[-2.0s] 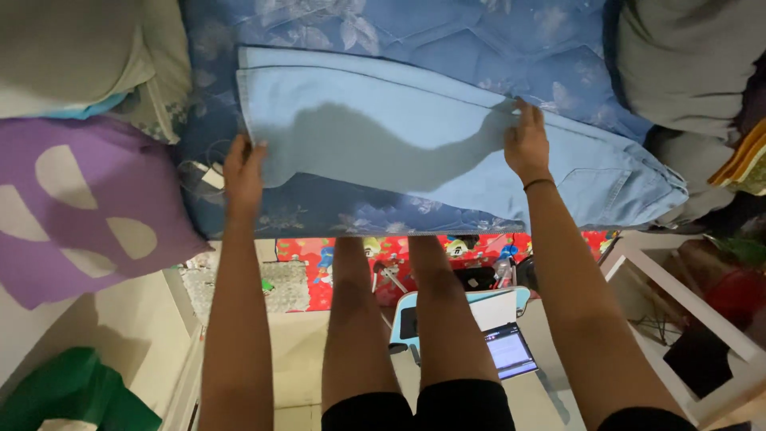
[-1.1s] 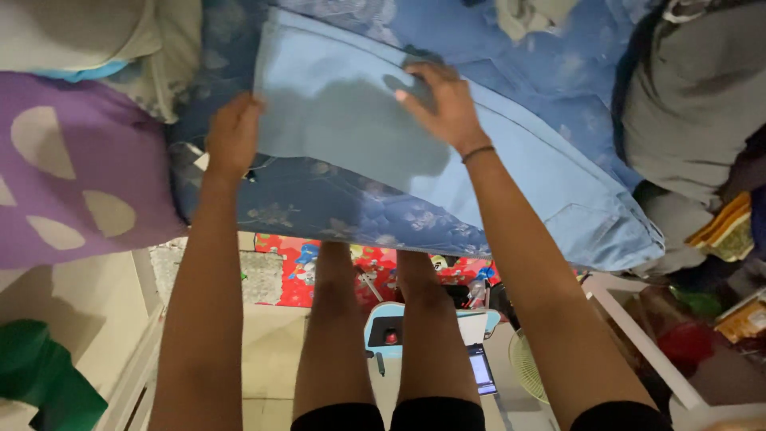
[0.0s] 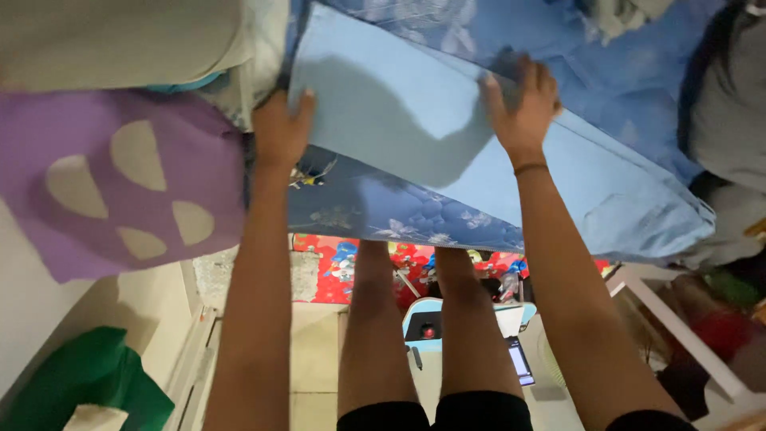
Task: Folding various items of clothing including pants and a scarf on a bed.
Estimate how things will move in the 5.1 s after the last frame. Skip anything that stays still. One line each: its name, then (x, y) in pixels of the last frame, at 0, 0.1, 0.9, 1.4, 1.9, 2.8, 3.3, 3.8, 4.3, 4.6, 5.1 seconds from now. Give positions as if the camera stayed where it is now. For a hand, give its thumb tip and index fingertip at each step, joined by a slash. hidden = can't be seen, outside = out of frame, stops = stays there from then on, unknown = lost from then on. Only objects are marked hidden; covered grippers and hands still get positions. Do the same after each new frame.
light blue jeans: (479, 144) (485, 147) (498, 157) (488, 139) (432, 142) (504, 146) (506, 154) (513, 153) (528, 166) (512, 158) (497, 147)
left hand: (309, 90)/(294, 102) (311, 96)/(285, 92) (309, 86)/(294, 84) (280, 61)/(271, 57) (119, 95)/(117, 93) (470, 203)/(457, 183) (411, 188)/(404, 168) (405, 189)/(404, 172) (405, 174)/(402, 157) (393, 176)/(394, 171) (383, 194)/(380, 192)
right hand: (486, 83)/(523, 56) (533, 119)/(549, 111) (554, 124)/(568, 116) (508, 93)/(530, 85) (431, 121)/(419, 101) (577, 181)/(578, 172) (586, 195)/(600, 199) (602, 189)/(617, 193) (501, 126)/(513, 106) (429, 75)/(437, 55) (422, 66)/(430, 67)

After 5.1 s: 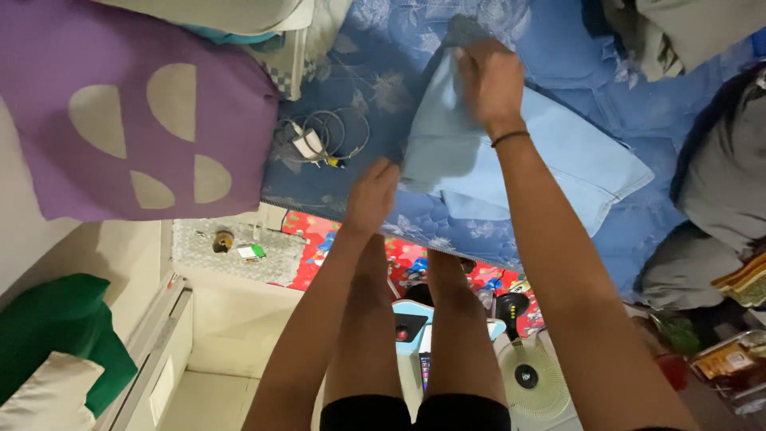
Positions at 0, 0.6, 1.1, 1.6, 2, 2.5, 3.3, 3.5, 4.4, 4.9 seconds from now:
light blue jeans: (521, 150) (527, 146) (533, 142) (521, 141) (504, 137) (513, 139) (499, 143) (494, 148) (504, 160) (495, 160)
left hand: (394, 180)/(392, 177) (410, 148)/(404, 159) (399, 166)/(403, 173) (405, 172)/(402, 181) (381, 147)/(375, 143) (409, 161)/(405, 155) (386, 158)/(392, 161) (379, 158)/(366, 187) (436, 143)/(438, 113) (414, 178)/(453, 93)
right hand: (462, 55)/(468, 57) (475, 55)/(482, 59) (490, 35)/(497, 40) (470, 57)/(484, 47) (482, 102)/(483, 105) (460, 111)/(486, 88) (424, 50)/(435, 31) (434, 54)/(445, 40) (543, 178)/(567, 174) (519, 188)/(589, 176)

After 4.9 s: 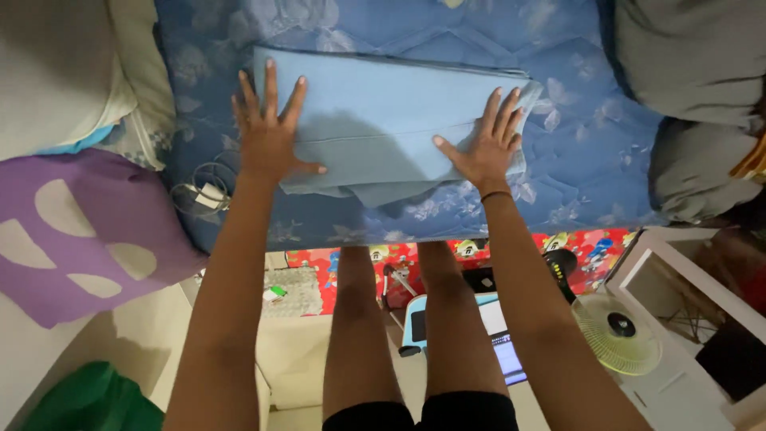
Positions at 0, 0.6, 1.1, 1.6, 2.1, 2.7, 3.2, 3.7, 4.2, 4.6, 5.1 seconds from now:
light blue jeans: (389, 122) (386, 114) (384, 118) (382, 113) (390, 115) (467, 125) (505, 134) (493, 122) (486, 119) (484, 115) (487, 125)
left hand: (321, 177)/(304, 80) (326, 180)/(308, 86) (321, 185)/(305, 92) (306, 116)/(264, 74) (311, 140)/(295, 110) (447, 172)/(417, 125) (552, 183)/(554, 142) (501, 173)/(498, 144) (463, 121)/(476, 83) (455, 116)/(473, 77) (444, 94)/(461, 63)
right hand: (434, 136)/(500, 89) (469, 130)/(482, 115) (458, 146)/(505, 120) (463, 124)/(528, 93) (427, 130)/(406, 114) (450, 119)/(415, 105) (578, 122)/(571, 122) (559, 133)/(559, 147) (484, 180)/(505, 158) (464, 163)/(461, 147) (466, 182)/(468, 171)

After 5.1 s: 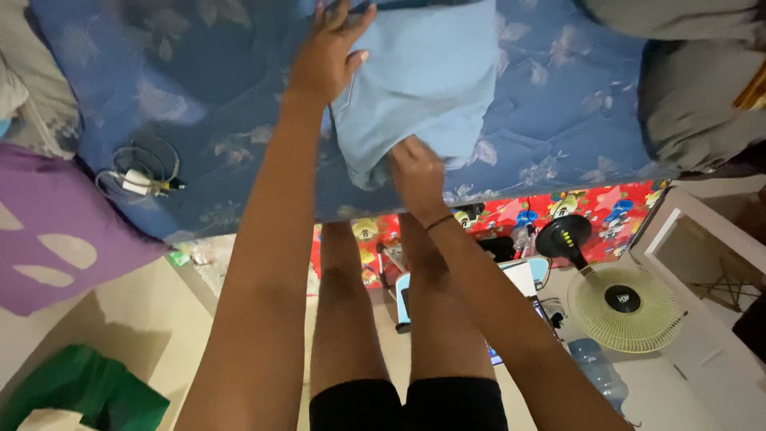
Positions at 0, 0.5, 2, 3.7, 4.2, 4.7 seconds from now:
light blue jeans: (413, 84) (417, 87) (288, 104) (290, 168) (306, 121) (316, 78)
left hand: (365, 52)/(372, 10) (345, 93)/(324, 68) (184, 156)/(174, 159) outside outside (62, 119)/outside
right hand: (393, 154)/(391, 141) (408, 160)/(416, 135) (420, 115)/(431, 108) (569, 182)/(593, 167) (655, 106)/(646, 92) (563, 74)/(593, 68)

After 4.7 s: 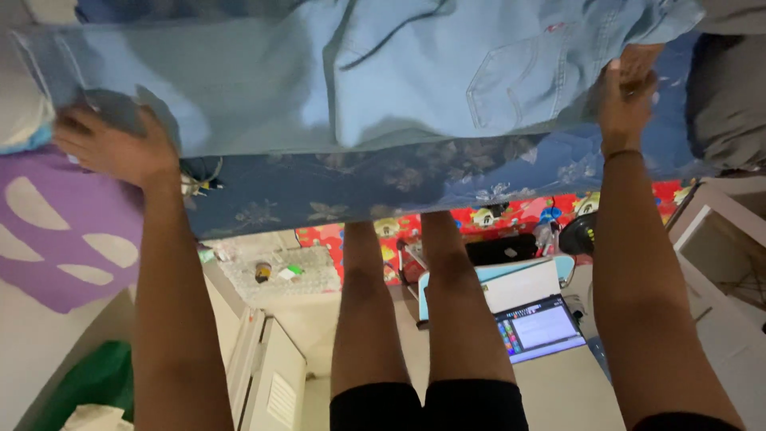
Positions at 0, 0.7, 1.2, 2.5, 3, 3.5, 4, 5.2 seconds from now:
light blue jeans: (371, 74) (401, 105) (411, 117) (434, 96) (426, 101) (415, 101) (377, 103) (321, 102)
left hand: (144, 113)/(77, 108) (124, 157)/(114, 146) (293, 130)/(285, 122) (404, 52)/(399, 42) (492, 50)/(468, 67) (359, 108)/(358, 90) (170, 146)/(132, 127) (90, 129)/(94, 127)
right hand: (612, 68)/(643, 62) (667, 114)/(677, 109) (587, 118)/(618, 112) (568, 124)/(606, 96) (561, 125)/(602, 95) (565, 129)/(609, 101) (412, 107)/(415, 87) (374, 103)/(391, 75)

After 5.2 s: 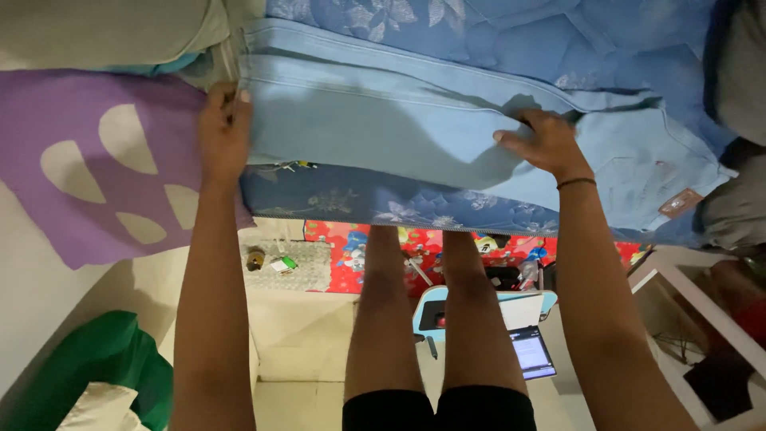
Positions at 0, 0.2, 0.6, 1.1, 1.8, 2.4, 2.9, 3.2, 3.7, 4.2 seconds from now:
light blue jeans: (473, 129) (467, 126) (470, 123) (497, 127) (503, 126) (509, 132) (487, 115) (495, 121) (502, 129) (485, 137)
left hand: (247, 94)/(242, 91) (252, 104)/(249, 98) (198, 108)/(183, 61) (342, 97)/(344, 77) (322, 69)/(327, 60) (340, 188)/(332, 174) (265, 52)/(253, 40) (256, 42)/(262, 22) (289, 85)/(258, 63) (255, 126)/(246, 130)
right hand: (501, 139)/(517, 117) (505, 138)/(518, 118) (538, 130)/(548, 104) (587, 133)/(598, 111) (549, 136)/(559, 122) (593, 209)/(585, 188) (622, 98)/(629, 89) (630, 113)/(668, 84) (533, 194)/(546, 184) (560, 205)/(556, 204)

